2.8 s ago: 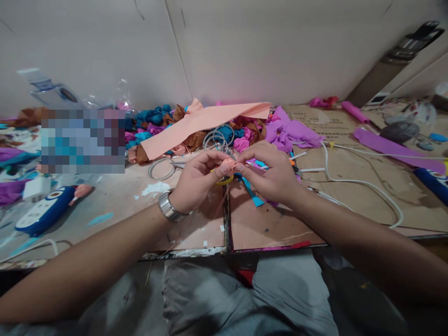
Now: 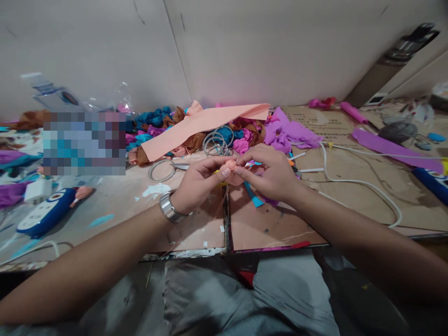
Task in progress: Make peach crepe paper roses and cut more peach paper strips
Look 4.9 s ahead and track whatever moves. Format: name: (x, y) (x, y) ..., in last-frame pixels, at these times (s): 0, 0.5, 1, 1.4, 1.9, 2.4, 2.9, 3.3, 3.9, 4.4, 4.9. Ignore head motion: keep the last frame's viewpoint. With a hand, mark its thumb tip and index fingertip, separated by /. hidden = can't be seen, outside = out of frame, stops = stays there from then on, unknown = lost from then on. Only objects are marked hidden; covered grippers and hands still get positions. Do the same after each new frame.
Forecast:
left hand: (232, 170)/(236, 160) (233, 170)/(238, 168) (233, 170)/(225, 159) (236, 173)/(231, 163) (229, 169)/(231, 157) (230, 170)/(231, 160) (236, 173)/(237, 162) (235, 174)/(236, 166) (232, 173)/(235, 166) (229, 171)/(235, 167) (228, 169)/(240, 164)
right hand: (233, 170)/(239, 171) (232, 176)/(237, 162) (233, 173)/(230, 163) (232, 175)/(232, 165) (232, 174)/(235, 164) (234, 171)/(240, 168) (231, 174)/(239, 167) (231, 177)/(242, 170) (231, 180)/(241, 173) (233, 177)/(240, 173) (233, 173)/(232, 163)

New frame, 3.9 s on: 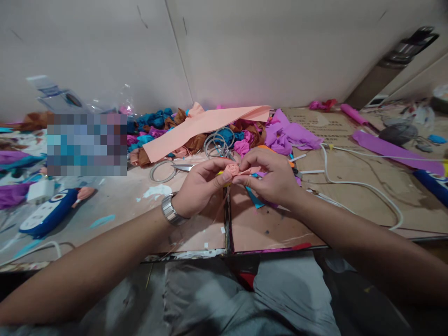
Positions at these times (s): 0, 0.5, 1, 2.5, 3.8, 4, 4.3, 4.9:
left hand: (234, 174)/(236, 168) (230, 172)/(236, 169) (230, 170)/(241, 166) (232, 173)/(233, 160) (228, 172)/(229, 162) (229, 172)/(231, 162) (231, 171)/(234, 160) (230, 168)/(234, 158)
right hand: (232, 182)/(242, 174) (235, 179)/(241, 175) (234, 174)/(233, 165) (230, 181)/(235, 164) (237, 168)/(240, 168) (236, 169)/(243, 168) (236, 169)/(240, 167) (237, 167)/(239, 168)

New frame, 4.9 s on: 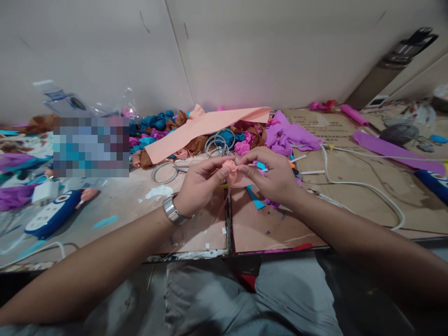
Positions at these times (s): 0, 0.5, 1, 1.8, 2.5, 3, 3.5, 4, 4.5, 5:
peach crepe paper rose on a thin stick: (230, 169) (232, 171) (232, 173) (231, 174) (233, 174) (228, 164) (229, 160) (232, 161) (233, 163) (232, 167)
left hand: (231, 169)/(235, 159) (231, 171)/(235, 156) (238, 177)/(236, 166) (231, 172)/(236, 163) (231, 169)/(233, 167) (225, 163)/(222, 165) (225, 161)/(223, 158) (226, 169)/(224, 157) (226, 174)/(226, 160) (231, 174)/(233, 161)
right hand: (238, 168)/(240, 169) (236, 170)/(241, 170) (233, 175)/(242, 172) (236, 171)/(239, 172) (241, 165)/(245, 163) (238, 175)/(238, 170) (243, 170)/(247, 173) (245, 160)/(245, 167) (245, 162)/(243, 167) (241, 167)/(246, 155)

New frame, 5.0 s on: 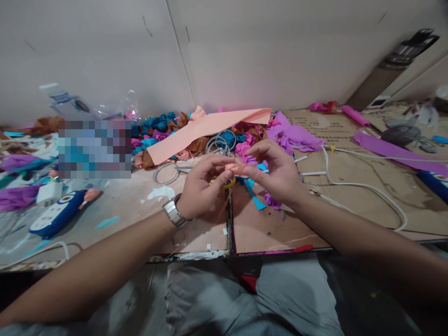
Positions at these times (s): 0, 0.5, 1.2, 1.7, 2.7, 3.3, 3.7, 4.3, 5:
peach crepe paper rose on a thin stick: (233, 168) (234, 173) (236, 174) (237, 176) (232, 172) (232, 175) stops
left hand: (232, 175)/(234, 162) (237, 180)/(238, 168) (237, 183)/(238, 166) (235, 183)/(234, 160) (236, 183)/(227, 160) (238, 190)/(224, 162) (237, 187)/(228, 172) (237, 185)/(235, 172) (237, 182)/(234, 170)
right hand: (242, 168)/(247, 156) (237, 175)/(240, 173) (238, 170)/(242, 172) (237, 171)/(243, 172) (237, 174)/(238, 171) (237, 178)/(245, 176) (237, 177)/(238, 175) (232, 181)/(236, 179) (233, 178)/(234, 179)

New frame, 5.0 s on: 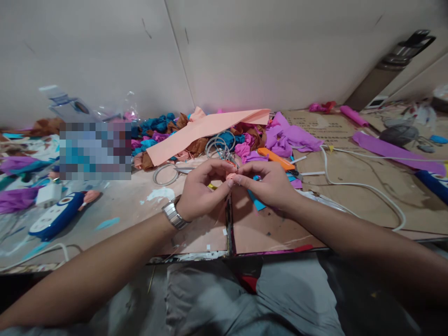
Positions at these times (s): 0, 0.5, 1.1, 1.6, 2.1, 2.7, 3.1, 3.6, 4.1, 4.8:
peach crepe paper rose on a thin stick: (231, 177) (233, 176) (234, 176) (235, 173) (235, 176) (235, 171) (236, 169) stops
left hand: (237, 183)/(234, 171) (237, 185)/(235, 168) (233, 182)/(234, 166) (235, 182)/(239, 171) (234, 174)/(233, 188) (235, 183)/(233, 165) (229, 174)/(233, 169) (231, 170)/(226, 166) (232, 170)/(229, 168) (230, 173)/(229, 170)
right hand: (232, 179)/(233, 179) (233, 175)/(233, 178) (230, 184)/(234, 176) (234, 175)/(235, 172) (237, 177)/(236, 174) (237, 173)/(237, 169) (239, 169)/(239, 167) stops

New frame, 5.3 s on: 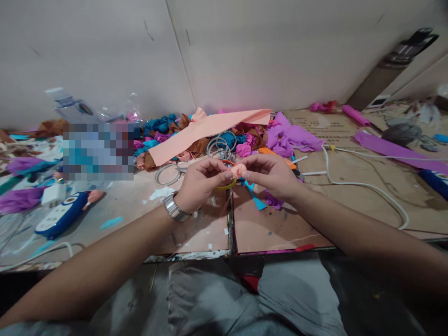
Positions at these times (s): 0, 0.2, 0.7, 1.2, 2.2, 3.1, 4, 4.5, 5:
left hand: (234, 175)/(228, 173) (235, 176)/(227, 173) (236, 174)/(234, 169) (239, 178)/(238, 172) (234, 174)/(226, 167) stops

